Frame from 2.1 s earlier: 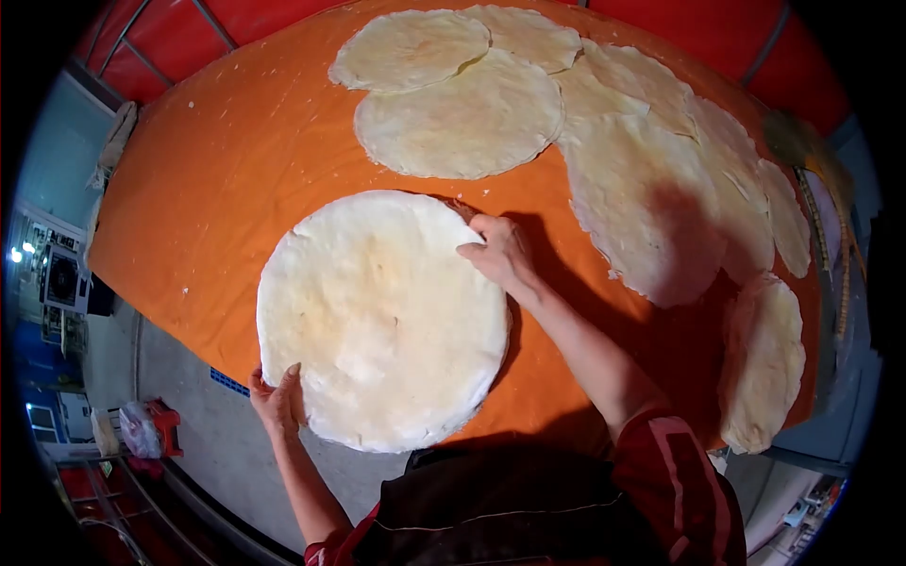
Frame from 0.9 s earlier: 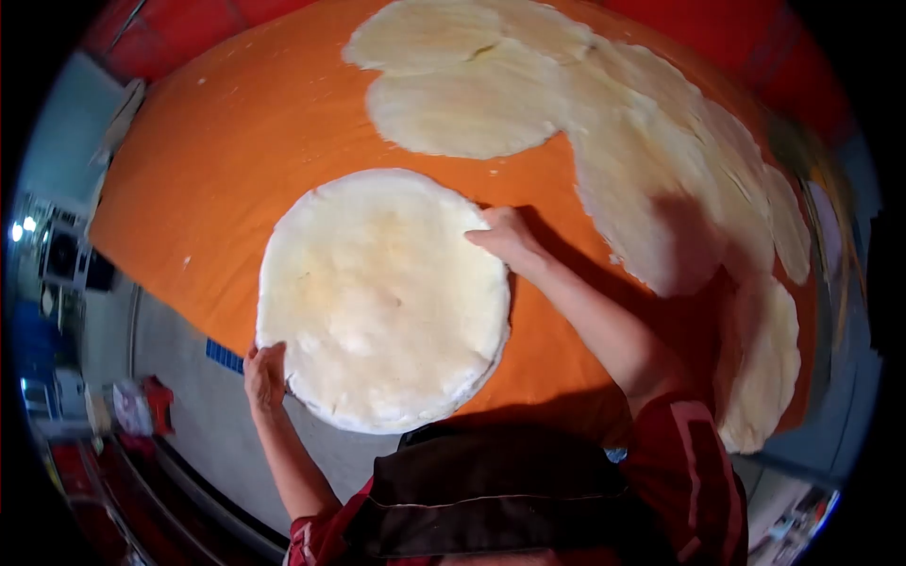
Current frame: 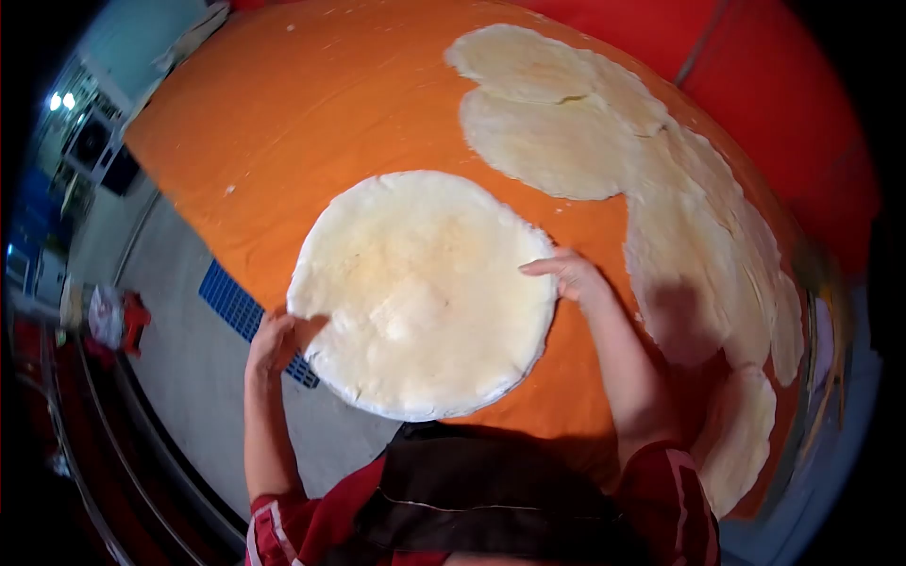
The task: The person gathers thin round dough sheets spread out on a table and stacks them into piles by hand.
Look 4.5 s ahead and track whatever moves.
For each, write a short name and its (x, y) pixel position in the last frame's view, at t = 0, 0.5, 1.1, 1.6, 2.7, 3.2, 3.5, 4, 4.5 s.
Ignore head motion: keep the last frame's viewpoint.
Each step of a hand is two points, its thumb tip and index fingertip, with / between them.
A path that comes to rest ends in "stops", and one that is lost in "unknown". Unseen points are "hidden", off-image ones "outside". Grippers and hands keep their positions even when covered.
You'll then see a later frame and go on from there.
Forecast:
stack of round dough sheets: (422, 294) (447, 323) (802, 451) (782, 451) (744, 449) (740, 446) stops
rough whitish dough sheet: (679, 276) (679, 276) (679, 276) (679, 276) (679, 276) (679, 276) (679, 276) (700, 266) (562, 307)
left hand: (303, 323)/(310, 291) (302, 332)/(303, 300) (835, 373)/(829, 365) unknown
right hand: (526, 269)/(518, 254) (532, 331)/(530, 309) unknown

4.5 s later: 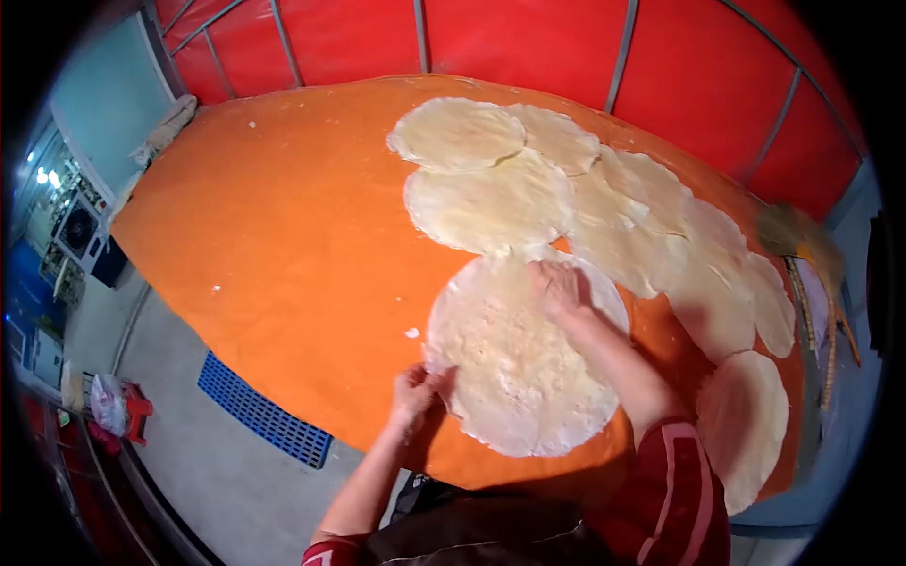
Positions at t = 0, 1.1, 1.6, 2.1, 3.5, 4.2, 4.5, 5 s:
rough whitish dough sheet: (527, 354) (357, 328) (357, 328) (357, 328) (357, 328) hidden hidden hidden
thin round dough sheet: (486, 202) (529, 308) (521, 302) (506, 306) (460, 320) (385, 333) stops
thin round dough sheet: (456, 134) (456, 134) (456, 134) (456, 134) (456, 134) (456, 134) (456, 134) (437, 132)
left hand: (441, 372)/(442, 371) (501, 361)/(495, 331) (494, 356)/(474, 339) (478, 357)/(461, 341) (356, 338)/(359, 318) (282, 337)/(262, 306) (339, 364)/(329, 316) (339, 358)/(329, 317)
right hand: (534, 285)/(532, 265) (509, 388)/(512, 326) (504, 360)/(507, 349) (484, 363)/(472, 361) (396, 389)/(396, 359) (367, 396)/(372, 363) (451, 226)/(451, 221) (469, 158)/(468, 154)

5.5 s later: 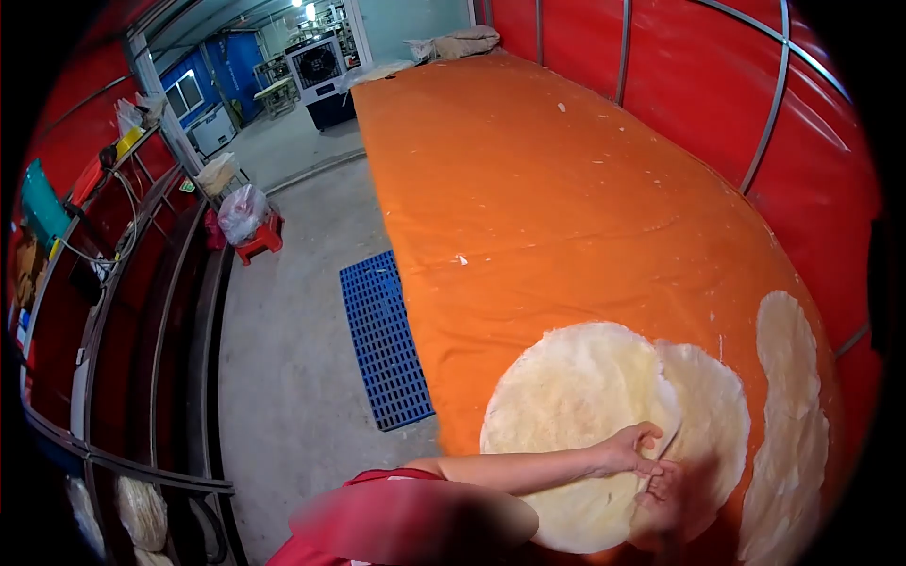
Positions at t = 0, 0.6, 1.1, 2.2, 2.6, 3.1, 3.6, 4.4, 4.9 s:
thin round dough sheet: (689, 439) (689, 450) (825, 365) (617, 426) (587, 440) stops
thin round dough sheet: hidden (646, 478) (667, 461) hidden hidden hidden hidden hidden hidden
thin round dough sheet: (769, 490) (769, 490) (769, 490) (769, 490) (769, 490) (779, 495) (671, 565) outside (673, 564)
left hand: (655, 470)/(663, 437) (614, 478)/(626, 466) (580, 486)/(592, 467) (533, 427)/(539, 389) (519, 450)/(520, 403) (614, 537)/(634, 508) (655, 562)/(660, 554) outside/(685, 533) outside/(673, 537)
right hand: (643, 475)/(649, 455) (754, 450)/(752, 439) unknown

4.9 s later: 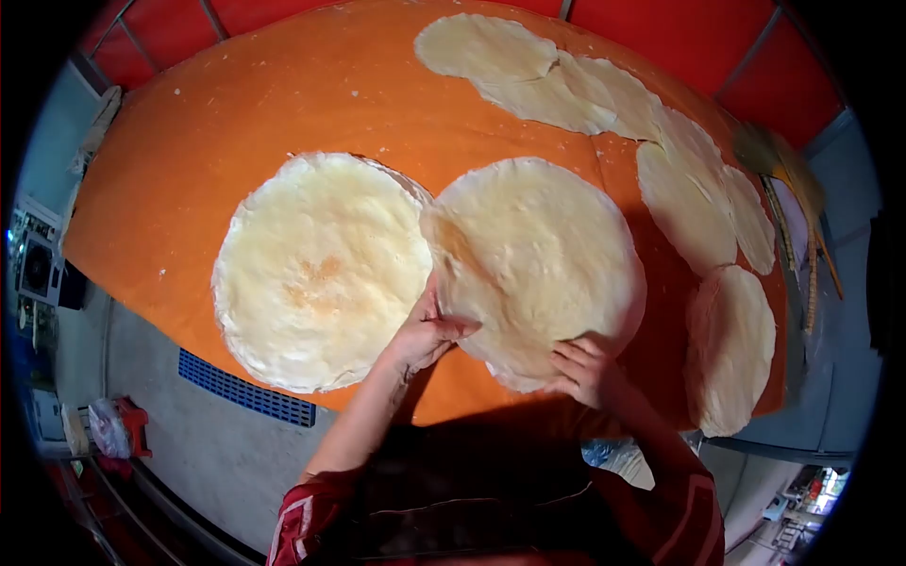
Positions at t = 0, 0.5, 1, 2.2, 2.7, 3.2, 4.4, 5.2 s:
thin round dough sheet: (535, 269) (649, 131) (556, 292) (330, 205) (326, 272) (330, 264) stops
thin round dough sheet: hidden (532, 286) (455, 255) hidden hidden hidden hidden hidden
thin round dough sheet: (545, 96) (545, 96) (545, 96) (545, 96) (545, 96) (545, 102) (581, 233) (548, 286)
thin round dough sheet: (616, 93) (616, 93) (616, 93) (616, 93) (616, 93) (616, 93) (527, 97) (642, 166)
left hand: (468, 330)/(454, 254) (462, 316)/(453, 282) (447, 311)/(454, 284) (208, 263)/(206, 242) (257, 359)/(233, 353) (250, 361)/(221, 355) (512, 318)/(506, 302) (512, 330)/(509, 313)
right hand: (560, 381)/(560, 350) (739, 175)/(732, 175) (473, 245)/(490, 237) (453, 275)/(438, 243) (404, 305)/(383, 292) (549, 126)/(548, 112) (594, 131)/(583, 129) (736, 144)/(733, 147)

